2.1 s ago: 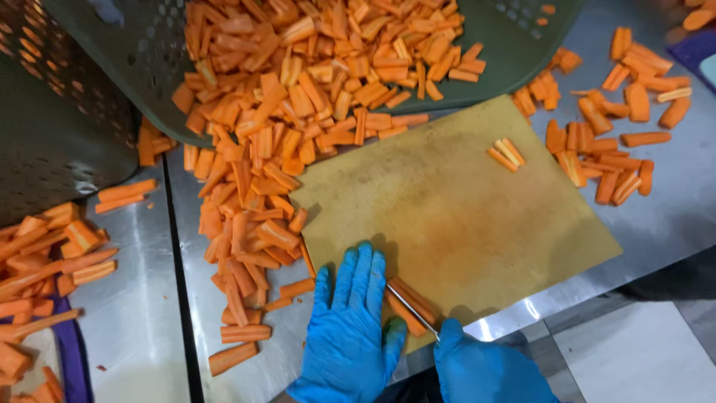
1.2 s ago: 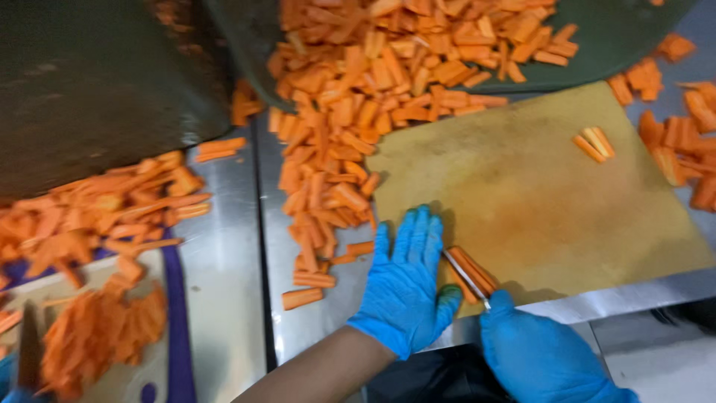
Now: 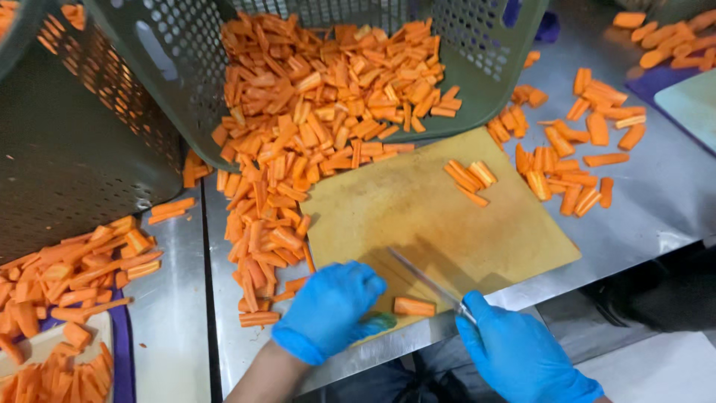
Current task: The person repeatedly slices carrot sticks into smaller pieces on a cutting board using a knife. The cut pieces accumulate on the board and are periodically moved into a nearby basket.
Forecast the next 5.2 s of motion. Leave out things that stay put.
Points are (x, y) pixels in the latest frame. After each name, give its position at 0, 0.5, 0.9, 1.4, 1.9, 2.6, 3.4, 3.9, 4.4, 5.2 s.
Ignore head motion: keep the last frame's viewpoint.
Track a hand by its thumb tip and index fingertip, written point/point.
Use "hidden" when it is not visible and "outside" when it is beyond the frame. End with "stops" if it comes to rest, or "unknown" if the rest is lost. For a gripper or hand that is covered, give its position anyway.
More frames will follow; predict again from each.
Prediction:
kitchen knife: (433, 285) (446, 315) (447, 329) (433, 314) (434, 303) (451, 204) (446, 308) (447, 290) (475, 224) (418, 305)
carrot piece: (414, 307) (414, 309) (413, 316) (407, 304) (401, 298) (454, 195) (447, 192) stops
carrot piece: hidden hidden hidden hidden hidden hidden (412, 298) (419, 277) (445, 208) (451, 215)
left hand: (383, 323)/(375, 291) (400, 326)/(413, 274) (396, 322)/(409, 279) (394, 319)/(394, 263) (395, 322)/(394, 260) (352, 292)/(367, 277) (391, 310)/(393, 268) (386, 306)/(390, 258) (272, 235)/(258, 204) (380, 313)/(367, 242)
right hand: (462, 327)/(468, 312) (462, 333)/(465, 314) (477, 351)/(468, 321) (452, 333)/(463, 318) (465, 323)/(473, 307) (475, 224)/(485, 223) (471, 333)/(475, 310) (479, 316)/(483, 303) (500, 247)/(515, 254) (451, 328)/(450, 306)

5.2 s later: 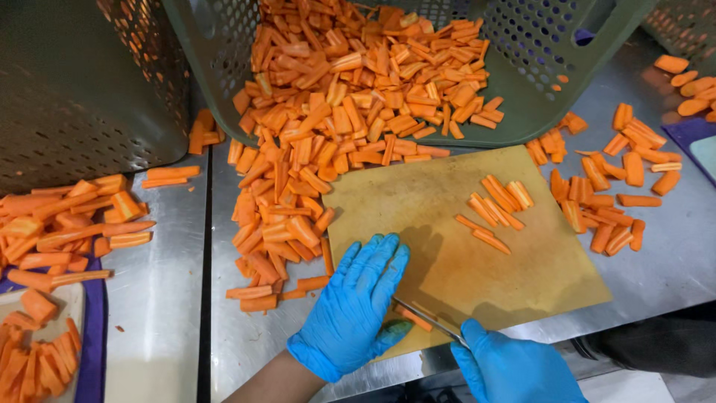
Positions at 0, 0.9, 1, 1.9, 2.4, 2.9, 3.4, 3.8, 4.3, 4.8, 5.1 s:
kitchen knife: (433, 321) (401, 312) (387, 312) (529, 246) (423, 311) (416, 320) (411, 325) (419, 335) (418, 278) (492, 237) (483, 248)
carrot piece: (415, 316) (412, 297) (412, 297) (510, 210) (505, 208) (505, 208) (505, 208) (505, 208) hidden hidden hidden
carrot piece: hidden hidden (253, 284) (402, 307) (401, 311) (401, 315) (403, 310) (401, 306) (403, 290) (482, 213) (482, 213)
left hand: (399, 328)/(399, 251) (263, 286)/(255, 242) (255, 294)/(252, 249) (379, 311)/(387, 295) (385, 331)/(393, 276) (386, 315)/(398, 273) (373, 305)/(384, 274) (377, 314)/(390, 274) (340, 284)/(360, 231) (266, 222)/(274, 207) (364, 289)/(376, 273)
right hand: (466, 352)/(467, 327) (463, 313)/(473, 305) (465, 307)/(475, 300) (549, 285)/(565, 288) (443, 347)/(457, 338) (433, 351)/(454, 350) (430, 354)/(443, 349) (448, 366)/(459, 361) (443, 315)/(456, 303) (503, 267)/(514, 273) (503, 288)/(514, 280)

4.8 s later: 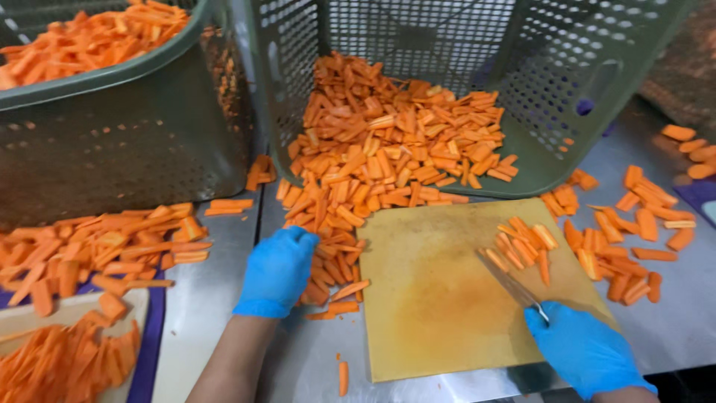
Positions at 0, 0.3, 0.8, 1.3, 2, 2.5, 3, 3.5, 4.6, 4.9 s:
kitchen knife: (514, 285) (505, 295) (447, 367) (443, 373) (443, 371) (433, 366) (435, 367) (415, 351) (442, 369) (446, 371)
thick carrot piece: hidden (411, 326) (429, 358) (432, 363) (433, 356) (430, 351) (434, 349) (511, 248) stops
left hand: (305, 255)/(312, 242) (390, 322)/(401, 307) (408, 369)/(424, 301) (424, 383)/(421, 306) (430, 386)/(414, 304) (425, 383)/(405, 297) (428, 379)/(405, 300) (331, 257)/(306, 246) (410, 374)/(419, 306) (416, 380)/(418, 307)
right hand: (526, 315)/(538, 323) (526, 335)/(537, 330) outside/(480, 372) outside/(486, 395) outside/(484, 391) (464, 402)/(477, 386) outside/(478, 397) (451, 375)/(467, 362) outside/(481, 394) outside/(486, 402)

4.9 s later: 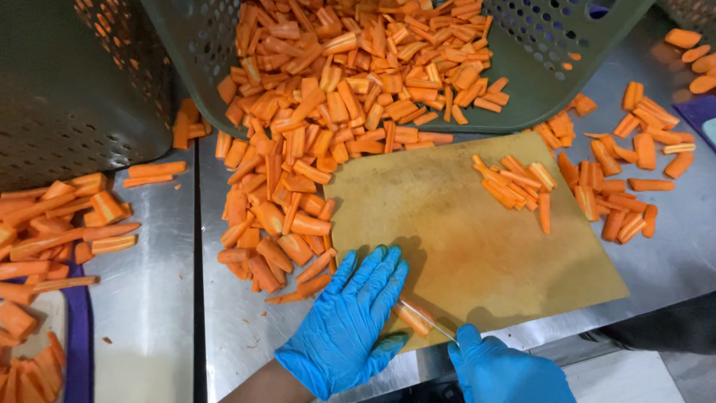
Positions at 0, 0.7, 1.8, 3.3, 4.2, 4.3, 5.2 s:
kitchen knife: (430, 321) (419, 311) (472, 242) (439, 280) (427, 303) (423, 305) (414, 293)
carrot piece: (413, 317) (407, 304) hidden (496, 211) stops
carrot piece: hidden hidden hidden (413, 312) (413, 302) (412, 300) (416, 294)
left hand: (399, 341)/(397, 265) (403, 338)/(381, 257) (290, 218)/(257, 179) (397, 328)/(392, 313) (406, 325)/(403, 265) (405, 330)/(399, 266) (310, 246)/(302, 202)
right hand: (456, 354)/(470, 348) (443, 344)/(459, 335) (506, 277)/(518, 277) (465, 332)/(475, 315) (450, 352)/(459, 333) (449, 354)/(458, 335) (457, 340)/(467, 329)

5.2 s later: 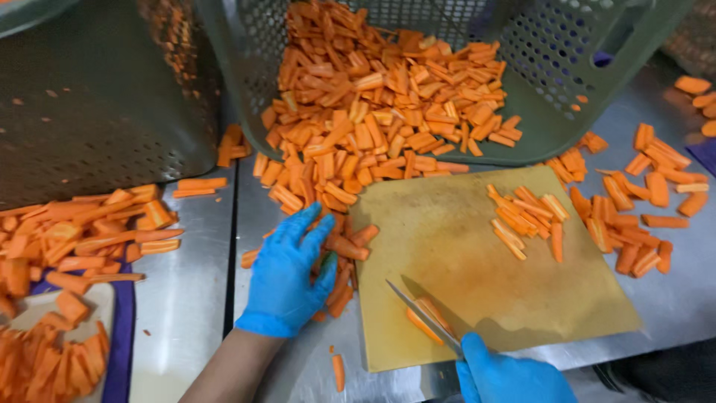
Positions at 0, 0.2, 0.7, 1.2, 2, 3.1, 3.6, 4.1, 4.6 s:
kitchen knife: (427, 319) (431, 324) (474, 287) (440, 341) (429, 336) (485, 292) (440, 317) (442, 331) (423, 324)
carrot piece: (430, 320) (436, 313) (497, 251) stops
carrot piece: (350, 250) (355, 251) (427, 335) (421, 332) (419, 327) (479, 255) stops
short carrot piece: (364, 236) (364, 236) (364, 236) (364, 236) (364, 236) (455, 338) (424, 318) (430, 327) (428, 305)
left hand: (332, 263)/(328, 222) (345, 265)/(359, 238) (406, 341)/(434, 329) (399, 342)/(414, 292) (390, 325)/(400, 284) (423, 381)/(448, 348) (410, 361)/(411, 334) (406, 364)/(418, 288) (262, 266)/(262, 229)
right hand: (470, 369)/(481, 359) (474, 364)/(481, 350) (501, 339)/(509, 316) (476, 381)/(475, 350) (457, 371)/(469, 361) (508, 335)/(523, 321) (470, 373)/(480, 355) (465, 388)/(475, 377) (468, 376)/(469, 355)

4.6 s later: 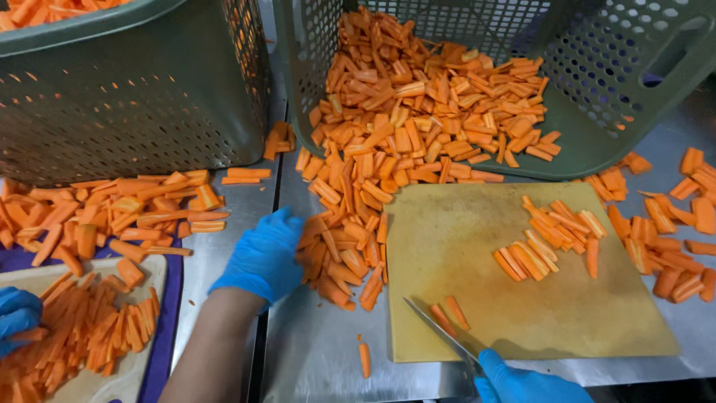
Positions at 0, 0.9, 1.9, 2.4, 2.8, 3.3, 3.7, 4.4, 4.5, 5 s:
kitchen knife: (444, 334) (520, 276) (463, 350) (455, 323) (450, 330) (447, 336) (454, 289) (538, 259) (537, 257) (466, 323)
short carrot piece: (450, 316) (518, 260) (515, 259) (515, 259) (515, 259) (515, 259) (515, 259) hidden hidden hidden
carrot piece: hidden (435, 336) (444, 345) (442, 312) (442, 318) (449, 323) (444, 303) (529, 238) (531, 237) (528, 243)
carrot piece: hidden hidden hidden hidden hidden hidden hidden hidden (366, 297) (445, 339)
left hand: (295, 258)/(298, 223) (420, 336)/(434, 322) (427, 360)/(436, 297) (431, 335)/(441, 274) (424, 338)/(432, 272) (430, 341)/(433, 279) (336, 239)/(330, 210) (315, 235)/(324, 209) (379, 274)/(390, 260) (439, 366)/(434, 347)
right hand: (488, 392)/(490, 371) (543, 319)/(558, 317) (501, 393)/(495, 359) (479, 356)/(490, 348) (477, 369)/(490, 354) (461, 391)/(484, 371) (461, 349)/(485, 322) (560, 286)/(573, 298) (559, 288)/(575, 297) (491, 388)/(500, 367)

